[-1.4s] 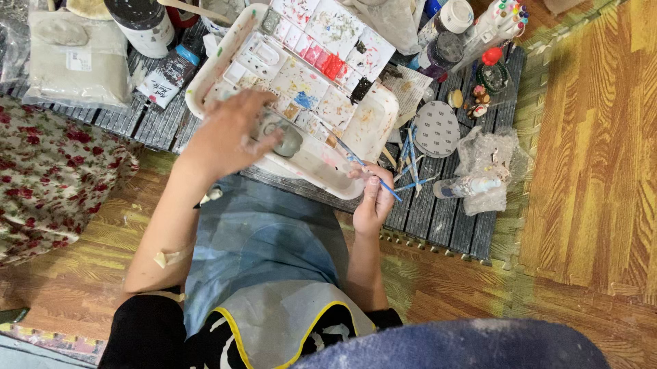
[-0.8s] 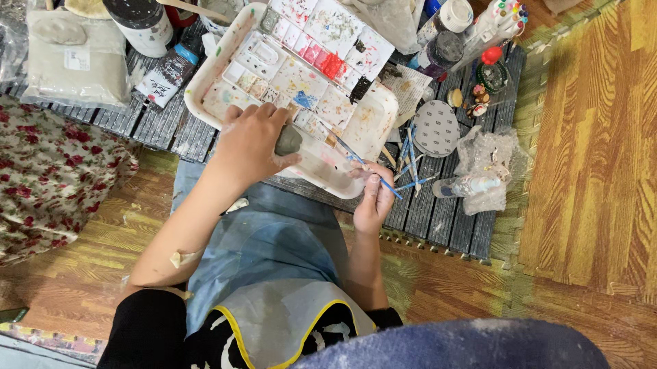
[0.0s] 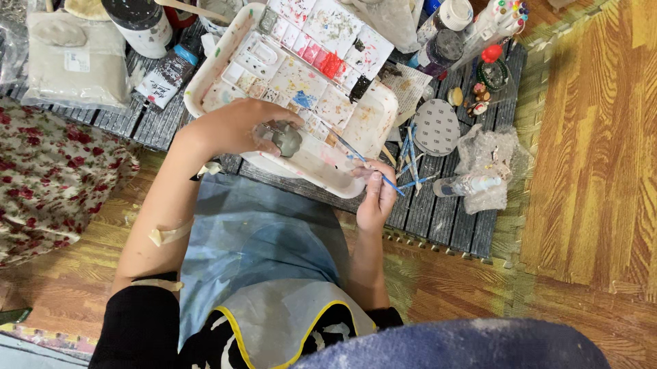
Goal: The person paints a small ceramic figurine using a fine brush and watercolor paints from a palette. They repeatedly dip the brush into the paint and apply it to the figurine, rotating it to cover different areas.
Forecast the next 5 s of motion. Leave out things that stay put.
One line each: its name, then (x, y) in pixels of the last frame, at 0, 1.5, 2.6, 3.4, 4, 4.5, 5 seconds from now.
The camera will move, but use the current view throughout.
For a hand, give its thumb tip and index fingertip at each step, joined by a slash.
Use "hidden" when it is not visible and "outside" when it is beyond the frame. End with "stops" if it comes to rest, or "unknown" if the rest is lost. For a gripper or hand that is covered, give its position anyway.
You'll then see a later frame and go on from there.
gray-green ceramic figurine: (284, 139) (255, 112) (244, 105) (247, 104) (260, 105) (262, 106) (257, 99)
blue-handled fine paintbrush: (368, 164) (366, 138) (300, 23) (309, 37) (338, 143) (345, 144) (318, 152)
left hand: (276, 157)/(303, 123) (243, 110)/(246, 89) (220, 98)/(238, 79) (233, 99)/(238, 80) (254, 108)/(243, 85) (260, 111)/(246, 88) (241, 95)/(241, 82)
right hand: (377, 173)/(368, 164) (373, 141)/(373, 141) (306, 24)/(303, 23) (315, 40)/(309, 36) (339, 144)/(345, 142) (345, 145)/(349, 141) (325, 160)/(321, 150)

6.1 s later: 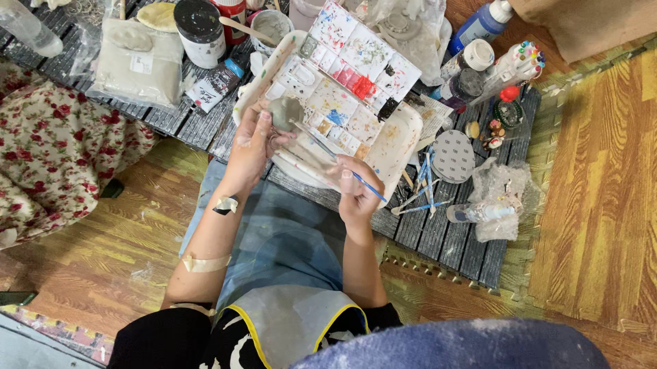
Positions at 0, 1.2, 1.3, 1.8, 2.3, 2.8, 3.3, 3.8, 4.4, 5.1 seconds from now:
blue-handled fine paintbrush: (342, 164) (346, 167) (356, 165) (347, 173) (336, 168) (339, 163) (363, 163) (347, 163) (363, 150) (366, 153)
left hand: (267, 106)/(277, 99) (271, 108)/(277, 102) (274, 108)/(278, 103) (276, 112)/(280, 105) (269, 106)/(274, 100) (267, 106)/(274, 102) (262, 111)/(273, 107) (264, 104)/(275, 101) (267, 111)/(274, 107) (281, 138)/(270, 101)
right hand: (344, 170)/(341, 161) (349, 167)/(340, 163) (359, 164)/(350, 158) (348, 176)/(339, 172) (341, 170)/(334, 162) (346, 166)/(336, 160) (363, 163)/(353, 156) (351, 161)/(346, 158) (365, 151)/(361, 146) (375, 151)/(362, 147)

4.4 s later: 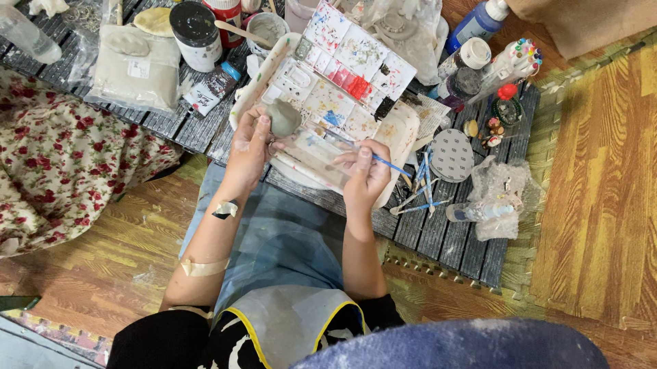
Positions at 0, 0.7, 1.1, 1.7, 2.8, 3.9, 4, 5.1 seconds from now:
gray-green ceramic figurine: (283, 119) (285, 127) (288, 131) (288, 131) (296, 134) (291, 139) stops
blue-handled fine paintbrush: (361, 151) (365, 153) (366, 156) (363, 155) (360, 158) (367, 162) (362, 167) (376, 169)
left hand: (265, 113)/(272, 109) (279, 140)/(268, 103) (283, 145)/(270, 105) (288, 147)/(269, 104) (297, 152)/(275, 114) (287, 157)/(270, 123) (287, 156)/(271, 123) (291, 159)/(273, 128)
right hand: (363, 151)/(359, 146) (373, 151)/(360, 147) (375, 154)/(360, 148) (377, 152)/(362, 148) (374, 163)/(356, 152) (372, 165)/(352, 156) (376, 164)/(357, 159) (382, 172)/(369, 164)

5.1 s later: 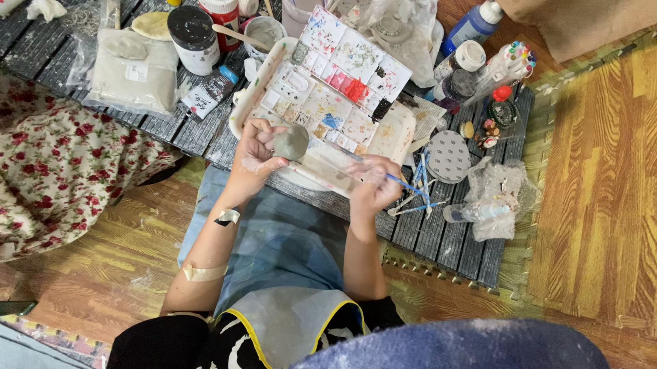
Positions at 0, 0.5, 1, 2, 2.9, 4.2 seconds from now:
gray-green ceramic figurine: (291, 141) (290, 145) (292, 146) (293, 147) (297, 156) (299, 158)
blue-handled fine paintbrush: (374, 170) (383, 175) (365, 195) (378, 181) (370, 166) (382, 193)
left hand: (288, 161)/(270, 131) (288, 165)/(269, 132) (294, 162)/(272, 129) (294, 165)/(273, 131) (299, 175)/(276, 139) (290, 173)/(276, 178)
right hand: (379, 173)/(366, 166) (385, 174)/(375, 164) (364, 193)/(351, 185) (390, 177)/(376, 175) (375, 158)/(364, 160) (386, 196)/(380, 185)

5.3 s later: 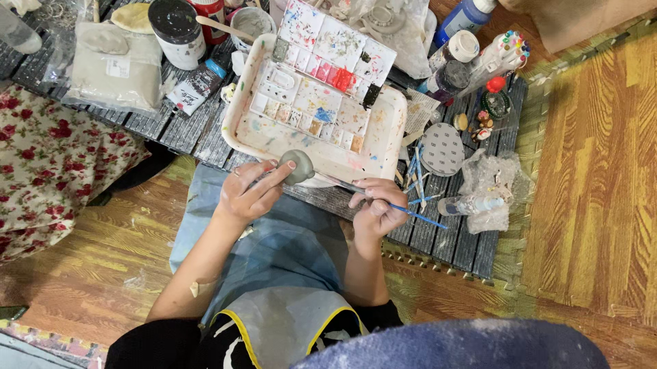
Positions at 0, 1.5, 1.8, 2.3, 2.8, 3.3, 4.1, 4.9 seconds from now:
gray-green ceramic figurine: (296, 167) (281, 157) (282, 157) (284, 155) (275, 153) (279, 151) (287, 148) (273, 147)
blue-handled fine paintbrush: (382, 201) (370, 185) (367, 191) (367, 199) (390, 185) (349, 185) (357, 182) (341, 182)
left hand: (282, 178)/(273, 188) (284, 170)/(251, 175) (285, 168)/(251, 173) (285, 170)/(253, 173) (286, 176)/(246, 155) (264, 161)/(271, 139) (268, 155)/(289, 149) (248, 151)/(290, 146)
right hand: (381, 207)/(374, 189) (377, 185)/(366, 177) (378, 193)/(363, 182) (370, 205)/(359, 190) (395, 184)/(382, 177) (350, 182)/(347, 180) (356, 180)/(352, 175) (348, 184)/(341, 177)

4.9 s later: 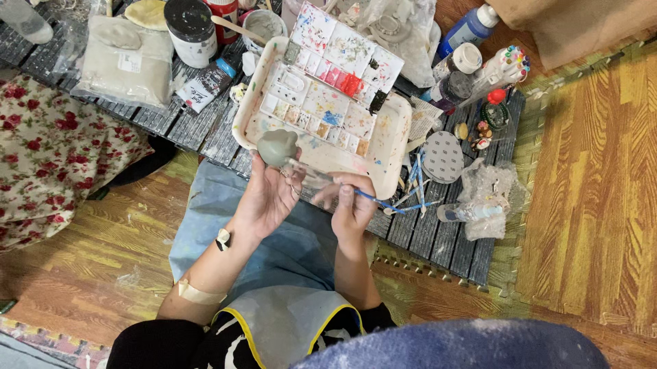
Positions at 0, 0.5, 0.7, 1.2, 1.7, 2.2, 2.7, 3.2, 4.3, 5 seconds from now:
blue-handled fine paintbrush: (344, 186) (364, 170) (347, 203) (363, 197) (380, 187) (359, 180) (359, 177) (353, 188) (351, 196) (353, 185)
left hand: (252, 151)/(294, 148) (253, 150)/(296, 148) (252, 148)/(296, 146) (256, 154)/(291, 142) (282, 172)/(251, 138) (291, 179)/(260, 145) (286, 176)/(262, 145) (281, 174)/(270, 145) (277, 169)/(268, 146) (282, 173)/(268, 144)
right hand: (351, 187)/(344, 180) (370, 171)/(360, 166) (346, 199)/(337, 190) (355, 198)/(343, 189) (381, 189)/(383, 183) (369, 181)/(364, 178) (361, 172)/(357, 172) (348, 184)/(348, 179) (345, 196)/(345, 186) (355, 184)/(351, 176)

